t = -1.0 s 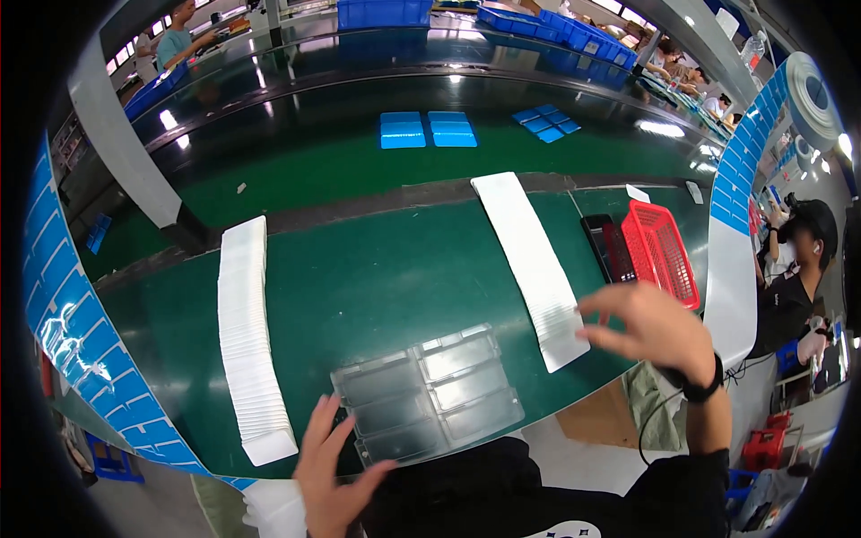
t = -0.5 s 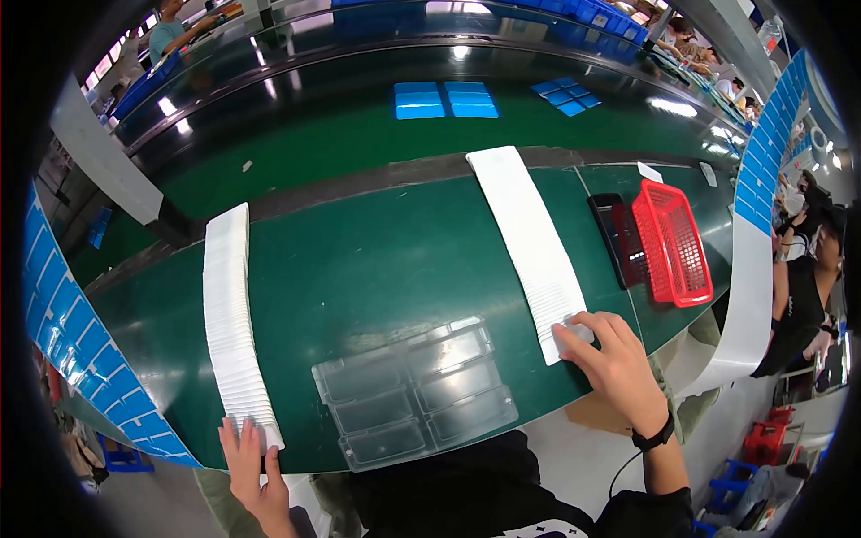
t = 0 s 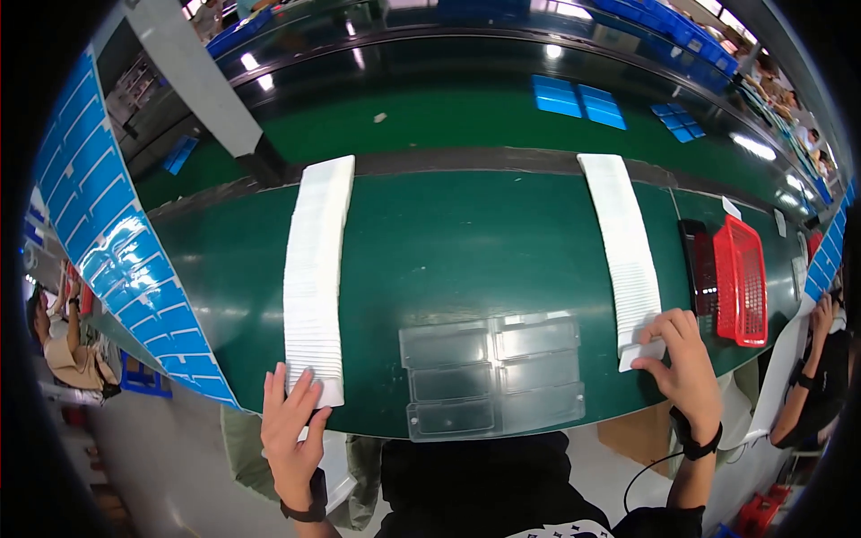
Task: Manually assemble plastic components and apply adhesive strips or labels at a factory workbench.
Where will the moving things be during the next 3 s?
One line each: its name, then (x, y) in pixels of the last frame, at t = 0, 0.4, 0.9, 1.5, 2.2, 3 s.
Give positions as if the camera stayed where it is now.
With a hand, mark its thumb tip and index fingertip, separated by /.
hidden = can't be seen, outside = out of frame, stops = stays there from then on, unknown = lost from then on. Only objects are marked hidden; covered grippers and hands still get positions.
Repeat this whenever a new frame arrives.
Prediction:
small bunch of white cards: (318, 394) (318, 394) (313, 407) (449, 430) (454, 406) (434, 384)
small bunch of white cards: (640, 358) (633, 362) (634, 360) (554, 406) (535, 386) (533, 361)
left hand: (324, 412)/(316, 386) (322, 418)/(323, 398) (324, 427)/(322, 412) (459, 439)/(442, 423) (460, 423)/(448, 410) (451, 389)/(456, 375)
right hand: (639, 364)/(652, 340) (640, 369)/(657, 357) (642, 369)/(657, 356) (559, 416)/(563, 396) (551, 398)/(545, 378) (547, 372)/(537, 361)

